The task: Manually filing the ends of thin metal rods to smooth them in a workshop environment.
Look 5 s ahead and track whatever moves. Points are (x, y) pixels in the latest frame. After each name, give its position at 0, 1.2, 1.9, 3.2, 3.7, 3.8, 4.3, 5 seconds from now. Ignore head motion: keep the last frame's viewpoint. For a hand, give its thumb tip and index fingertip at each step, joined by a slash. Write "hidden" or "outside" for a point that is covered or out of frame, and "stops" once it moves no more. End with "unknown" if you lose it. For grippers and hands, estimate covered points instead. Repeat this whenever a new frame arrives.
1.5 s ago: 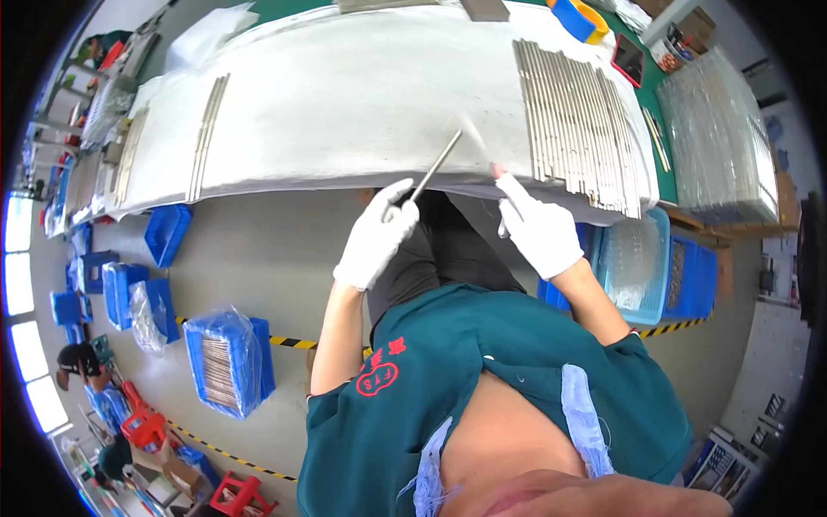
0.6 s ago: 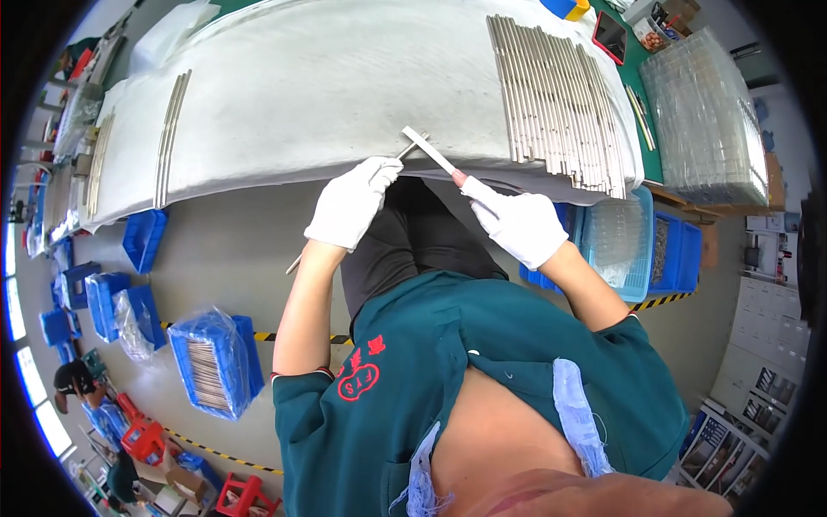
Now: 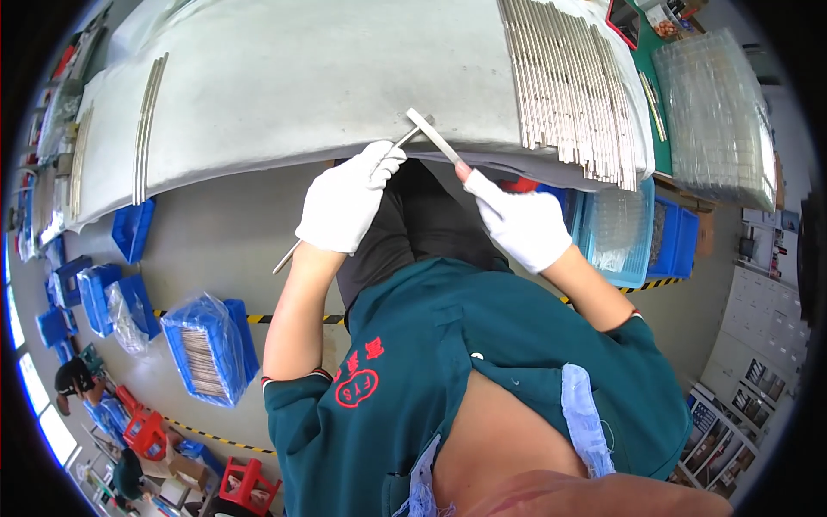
flat metal hand file: (447, 149) (428, 121) (454, 152) (429, 134) (436, 130) (440, 137) (433, 117) (664, 109)
thin metal rod: (351, 191) (368, 173) (361, 188) (406, 205) (418, 207) (416, 207) (416, 202) (578, 93)
left hand: (390, 166)/(387, 151) (392, 170)/(402, 165) (391, 167)/(393, 155) (416, 161)/(424, 151) (425, 163)/(434, 154) (423, 162)/(432, 153) (423, 161)/(430, 150) (324, 103)/(295, 61)
right hand: (481, 193)/(455, 162) (466, 173)/(439, 137) (489, 201)/(468, 167) (464, 193)/(437, 150) (472, 199)/(457, 169) (474, 198)/(460, 170) (457, 183)/(439, 135) (649, 133)/(628, 115)

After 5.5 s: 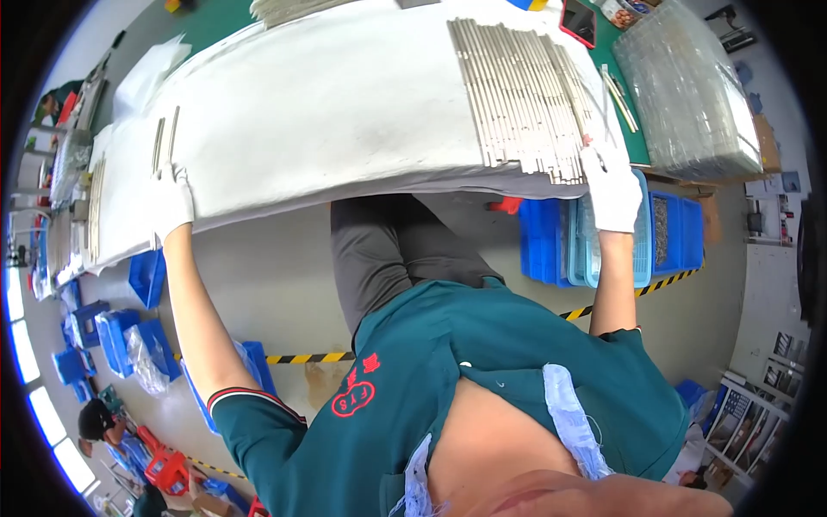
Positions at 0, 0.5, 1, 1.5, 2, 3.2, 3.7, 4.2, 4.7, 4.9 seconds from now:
flat metal hand file: (606, 110) (578, 127) (457, 110) (431, 156) (434, 163) (413, 149) (424, 180) (426, 157) (418, 181) (409, 166)
thin metal rod: (169, 168) (217, 139) (308, 159) (342, 229) (335, 225) (332, 226) (328, 229) (343, 214) stops
left hand: (180, 169)/(165, 165) (217, 151)/(213, 143) (305, 148)/(314, 144) (367, 209)/(370, 203) (367, 194)/(372, 199) (368, 200)/(371, 193) (368, 196)/(373, 196) (376, 185)/(387, 201) (376, 197)/(386, 193) (375, 194)/(387, 193)
right hand: (584, 156)/(589, 138) (577, 167)/(573, 153) (492, 177)/(481, 130) (462, 207)/(445, 178) (465, 207)/(442, 179) (453, 201)/(430, 171) (460, 213)/(428, 186) (461, 202)/(436, 170) (467, 221)/(428, 196) (456, 208)/(419, 179)

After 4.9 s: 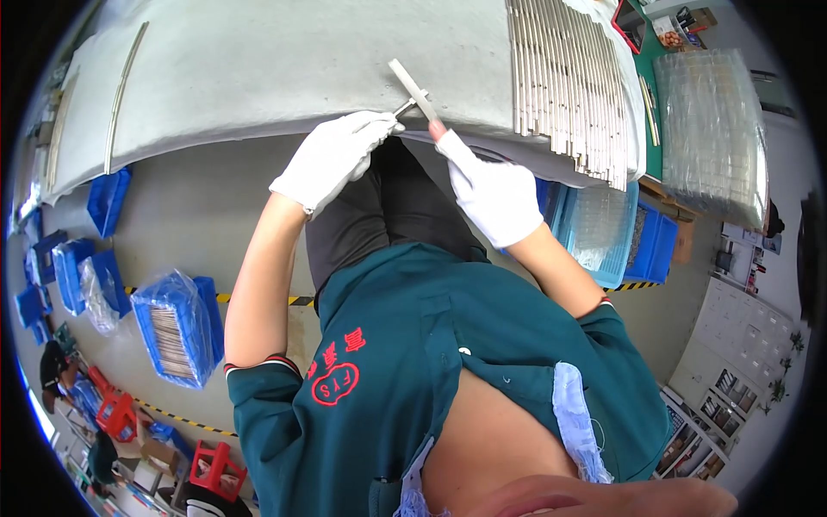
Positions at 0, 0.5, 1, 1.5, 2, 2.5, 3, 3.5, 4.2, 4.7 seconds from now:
flat metal hand file: (426, 109) (440, 121) (441, 104) (417, 101) (424, 111) (410, 84) (464, 119) (681, 145) (608, 80) (456, 103)
thin metal rod: (355, 149) (353, 151) (380, 178) (389, 186) (391, 185) (389, 183) (392, 206) (637, 123) hidden hidden
thin metal rod: (120, 96) (120, 96) (120, 96) (120, 96) (120, 96) (120, 96) (120, 96) (120, 96) (139, 86) (347, 145)
left hand: (382, 130)/(394, 132) (385, 129)/(394, 133) (403, 132)/(416, 129) (404, 133)/(415, 130) (403, 132)/(414, 127) (402, 135)/(414, 130) (461, 209)/(454, 190) (143, 100)/(126, 102) (146, 54)/(144, 53) (356, 148)/(356, 131)
right hand: (465, 166)/(436, 126) (473, 178)/(447, 142) (464, 175)/(444, 148) (453, 171)/(432, 127) (457, 180)/(443, 146) (440, 166)/(424, 117) (469, 183)/(446, 162) (645, 148)/(645, 138) (589, 134)/(598, 97) (474, 165)/(471, 114)

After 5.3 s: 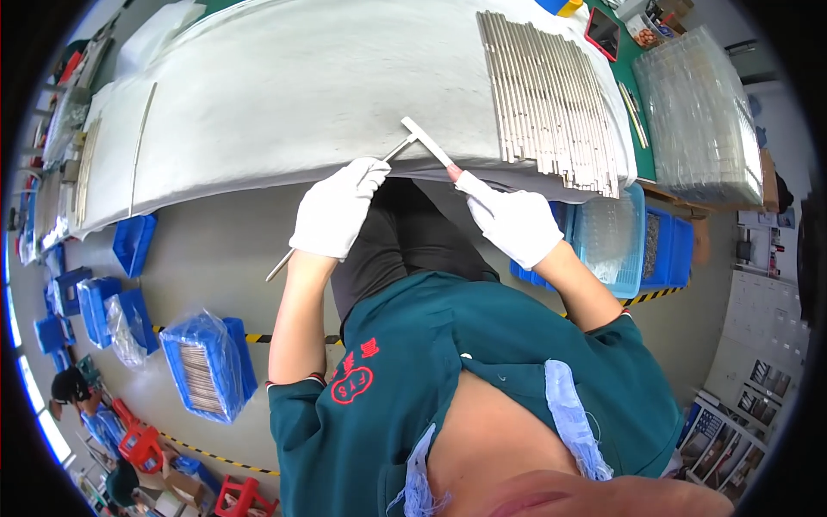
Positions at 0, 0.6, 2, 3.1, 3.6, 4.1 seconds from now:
flat metal hand file: (442, 155) (421, 135) (451, 181) (427, 134) (442, 141) (423, 156)
thin metal rod: (342, 203) (343, 203) (355, 199) (364, 192) (385, 209) (396, 223)
left hand: (377, 179)/(374, 170) (369, 188)/(368, 167) (377, 184)/(378, 166) (383, 185)/(385, 178) (403, 180)/(414, 178) (406, 176)/(414, 172)
right hand: (472, 202)/(449, 170) (465, 188)/(435, 155) (486, 230)/(464, 196) (461, 190)/(432, 156) (474, 203)/(471, 193) (456, 214)/(430, 166)

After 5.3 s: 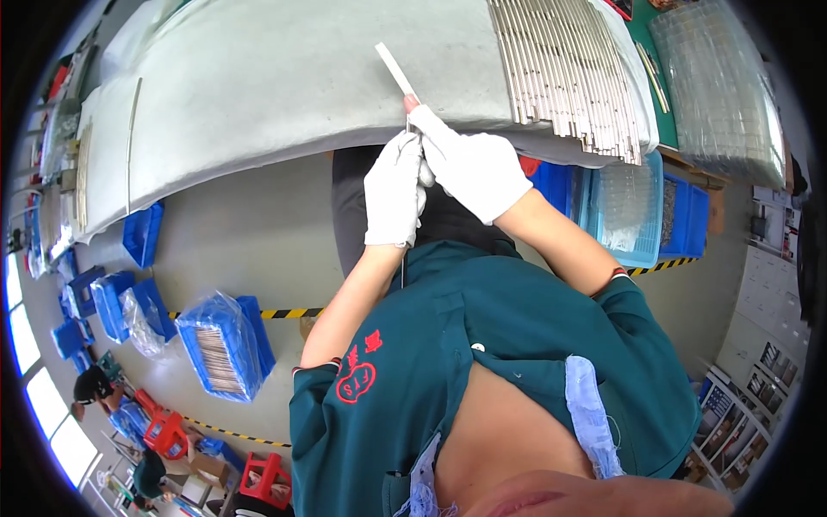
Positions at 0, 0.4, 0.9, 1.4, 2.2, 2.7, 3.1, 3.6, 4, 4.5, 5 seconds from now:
flat metal hand file: (406, 88) (464, 122) (650, 73) (566, 64) (465, 96) (438, 122) (434, 128) (424, 104) (434, 103) (432, 132) (415, 96)
thin metal rod: (406, 191) (414, 212) (618, 91) hidden hidden hidden hidden hidden hidden hidden hidden
thin metal rod: (131, 145) (131, 145) (131, 145) (129, 152) (351, 174) (334, 181) (337, 179) (337, 182) (340, 180) (355, 165) (354, 166)
left hand: (413, 141)/(424, 134) (458, 203)/(461, 191) (175, 122)/(146, 122) (153, 121)/(148, 123) (354, 172)/(367, 168) (355, 164)/(363, 169) (381, 152)/(378, 135) (383, 151)/(376, 134) (381, 155)/(376, 136) (381, 145)/(389, 145) (385, 143)/(393, 138)
right hand: (438, 153)/(415, 103) (478, 177)/(451, 163) (603, 104)/(610, 83) (571, 103)/(568, 85) (486, 152)/(478, 103) (476, 171)/(449, 135) (474, 173)/(444, 141) (463, 154)/(431, 125) (470, 159)/(447, 124) (475, 177)/(442, 146) (458, 148)/(425, 111)

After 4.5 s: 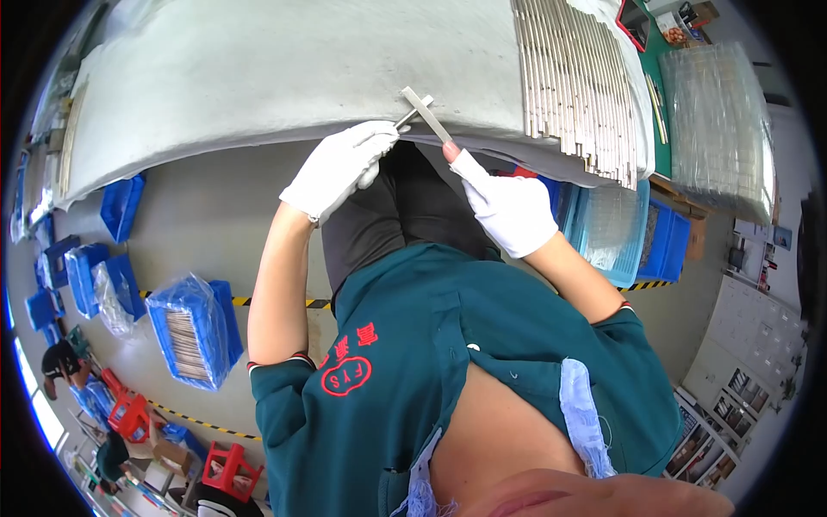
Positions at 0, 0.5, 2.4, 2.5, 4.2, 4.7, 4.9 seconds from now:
flat metal hand file: (439, 131) (428, 91) (453, 116) (445, 119) (644, 93) (593, 85) (591, 29)
thin metal rod: (366, 154) (365, 153) (401, 185) (401, 186) hidden hidden hidden
left hand: (388, 137)/(394, 138) (391, 135)/(398, 132) (419, 135)/(434, 132) (418, 135)/(432, 132) (282, 67)/(258, 48) (157, 116)/(139, 114) (124, 130)/(111, 130)
right hand: (476, 181)/(449, 146) (462, 150)/(437, 108) (476, 177)/(458, 133) (476, 179)/(456, 135) (642, 118)/(644, 102) (597, 118)/(600, 103) (584, 76)/(577, 41)

